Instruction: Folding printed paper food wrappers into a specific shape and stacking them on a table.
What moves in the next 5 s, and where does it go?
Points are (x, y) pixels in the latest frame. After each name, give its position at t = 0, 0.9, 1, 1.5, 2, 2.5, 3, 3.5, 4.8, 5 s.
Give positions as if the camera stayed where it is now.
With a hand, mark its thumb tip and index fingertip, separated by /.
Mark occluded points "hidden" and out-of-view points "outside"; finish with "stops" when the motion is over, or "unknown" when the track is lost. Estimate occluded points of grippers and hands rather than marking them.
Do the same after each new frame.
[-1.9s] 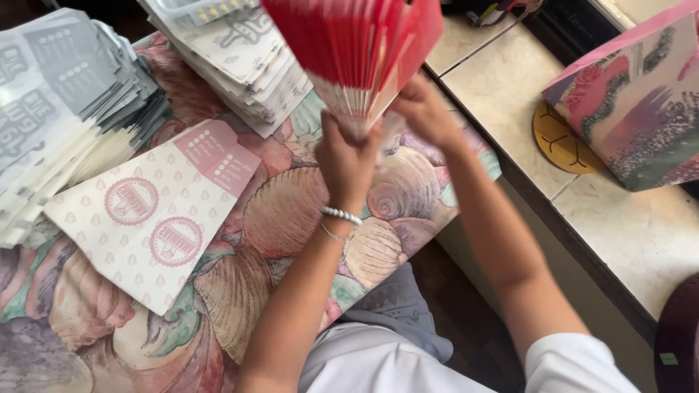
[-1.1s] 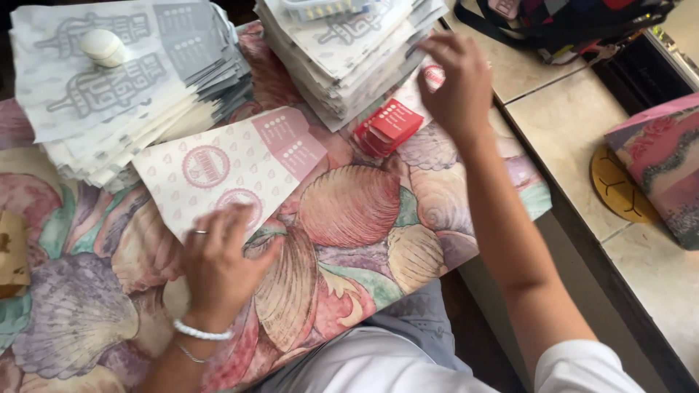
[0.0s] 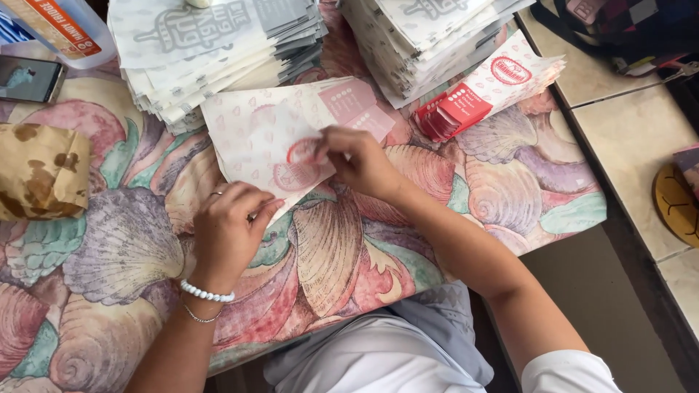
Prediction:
thin bunch of red-printed wrapper sheets: (293, 139) (294, 137) (296, 136) (296, 138) (295, 136) (295, 138) (302, 72) (423, 210) (455, 173) (454, 172)
left hand: (281, 205)/(269, 202) (282, 189)/(271, 189) (279, 188)/(262, 194) (267, 178)/(258, 179) (260, 175)/(255, 176) (262, 180)/(258, 165) (305, 206)/(296, 176) (411, 196)/(389, 197) (405, 175)/(398, 167) (399, 176)/(397, 166)
right hand: (323, 152)/(315, 165) (306, 161)/(302, 154) (309, 161)/(306, 151) (301, 182)/(298, 168) (301, 179)/(298, 170) (299, 177)/(296, 171) (360, 78)/outside (418, 266)/(405, 253) (508, 199)/(543, 178) (502, 203)/(528, 188)

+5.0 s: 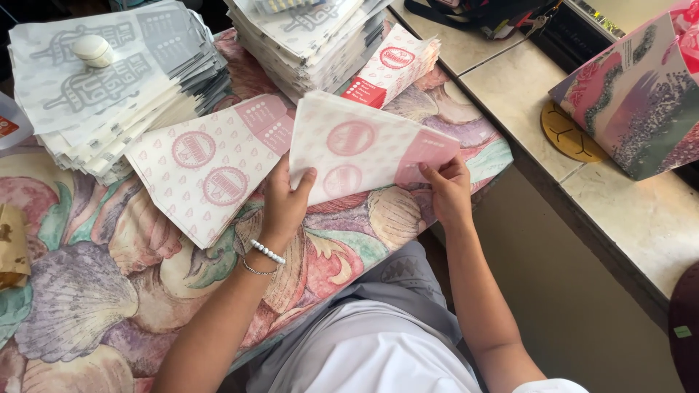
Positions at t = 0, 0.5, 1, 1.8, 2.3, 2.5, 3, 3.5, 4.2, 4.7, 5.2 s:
thin bunch of red-printed wrapper sheets: (366, 150) (354, 145) (358, 146) (363, 144) (354, 141) (352, 140) (353, 140) (370, 197) (367, 219) stops
left hand: (312, 163)/(310, 156) (293, 160)/(292, 151) (296, 154)/(297, 149) (302, 157)/(307, 156) (301, 158)/(300, 147) (302, 158)/(299, 146) (303, 159)/(295, 142) (293, 214)/(281, 191) (310, 176)/(317, 178) (302, 178)/(310, 178) (306, 181)/(315, 181)
right hand: (415, 165)/(431, 147) (421, 158)/(438, 131) (418, 158)/(438, 125) (424, 150)/(468, 122) (380, 107)/(380, 97) (382, 105)/(380, 102) (378, 104)/(376, 103) (367, 145)/(369, 145) (348, 175)/(353, 177) (362, 174)/(359, 178) (356, 178)/(352, 183)

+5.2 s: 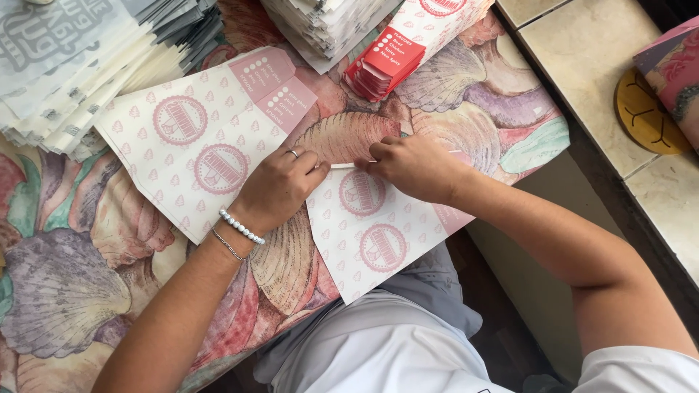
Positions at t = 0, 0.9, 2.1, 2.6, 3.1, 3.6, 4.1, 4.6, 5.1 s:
left hand: (319, 166)/(329, 166) (325, 180)/(340, 169) (337, 193)/(360, 168) (350, 192)/(360, 171) (348, 191)/(378, 165) (360, 196)/(383, 166) (370, 198)/(401, 164) (366, 196)/(390, 167) (346, 192)/(372, 170)
right hand: (379, 163)/(373, 169) (383, 164)/(361, 171) (440, 166)/(406, 163) (437, 169)/(424, 164) (435, 169)/(408, 165) (449, 168)/(445, 167) (445, 170)/(441, 167) (458, 172)/(436, 157) (448, 185)/(421, 162)

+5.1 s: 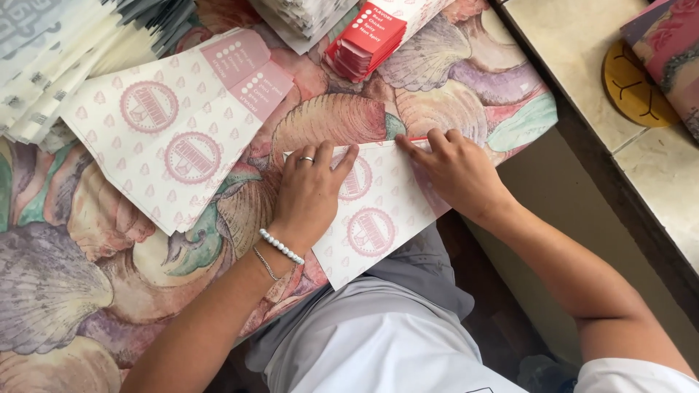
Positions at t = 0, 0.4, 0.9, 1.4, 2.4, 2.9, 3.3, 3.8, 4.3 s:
thin bunch of red-printed wrapper sheets: (375, 200) (376, 199) (377, 198) (380, 196) (437, 167) (382, 123) (414, 152) (394, 156) (389, 158)
left hand: (328, 174)/(353, 151) (336, 173)/(366, 144) (360, 170)/(371, 145) (389, 162)/(384, 131) (378, 156)/(380, 142) (328, 145)/(337, 138) (306, 160)/(294, 136) (306, 157)/(311, 152) (292, 158)/(298, 157)
right hand: (432, 164)/(404, 142) (428, 166)/(399, 138) (450, 157)/(427, 110) (488, 138)/(523, 77) (481, 210)/(535, 89) (426, 131)/(439, 98) (390, 123)/(387, 113) (368, 136)/(352, 128) (436, 108)/(426, 79)

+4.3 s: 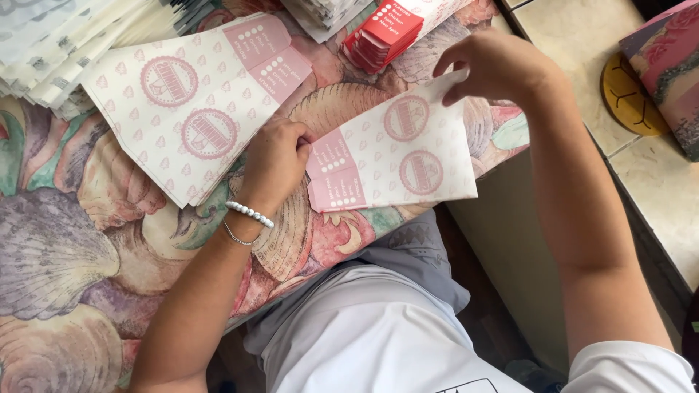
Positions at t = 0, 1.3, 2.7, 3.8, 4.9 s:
thin bunch of red-printed wrapper sheets: (399, 151) (400, 160) (394, 171) stops
left hand: (305, 145)/(310, 144) (329, 206)/(334, 204) (333, 219)/(336, 214) (332, 219)/(343, 213) (332, 210)/(338, 207)
right hand: (446, 105)/(438, 77) (370, 200)/(368, 196) (362, 212)/(358, 208) (405, 200)/(402, 198) (415, 199)/(412, 197)

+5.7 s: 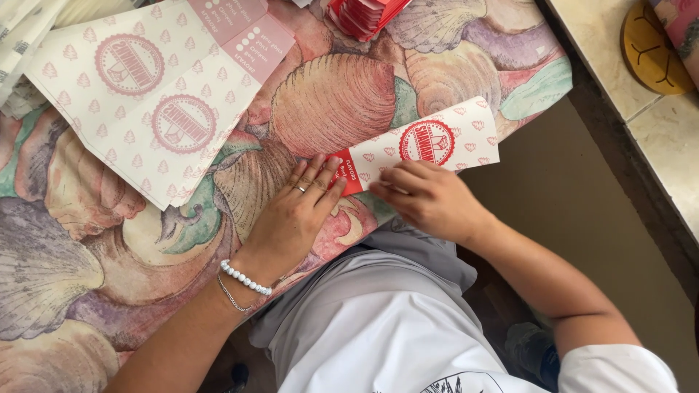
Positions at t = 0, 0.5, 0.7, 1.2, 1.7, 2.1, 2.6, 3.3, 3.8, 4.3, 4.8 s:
left hand: (318, 205)/(345, 181) (330, 199)/(341, 193) (330, 198)/(338, 193) (317, 201)/(338, 181) (315, 201)/(342, 177) (327, 198)/(337, 192) (335, 196)/(339, 190) (335, 196)/(346, 189) (328, 197)/(342, 187) (341, 194)/(341, 192) (336, 206)/(371, 180)
right hand: (380, 195)/(379, 193) (371, 190)/(367, 190) (376, 193)/(370, 192) (371, 196)/(370, 192) (371, 196)/(371, 192) (375, 195)/(371, 192) (398, 188)/(397, 186) (434, 182)/(429, 181) (435, 184)/(426, 181) (362, 161)/(351, 149) (459, 118)/(448, 111)

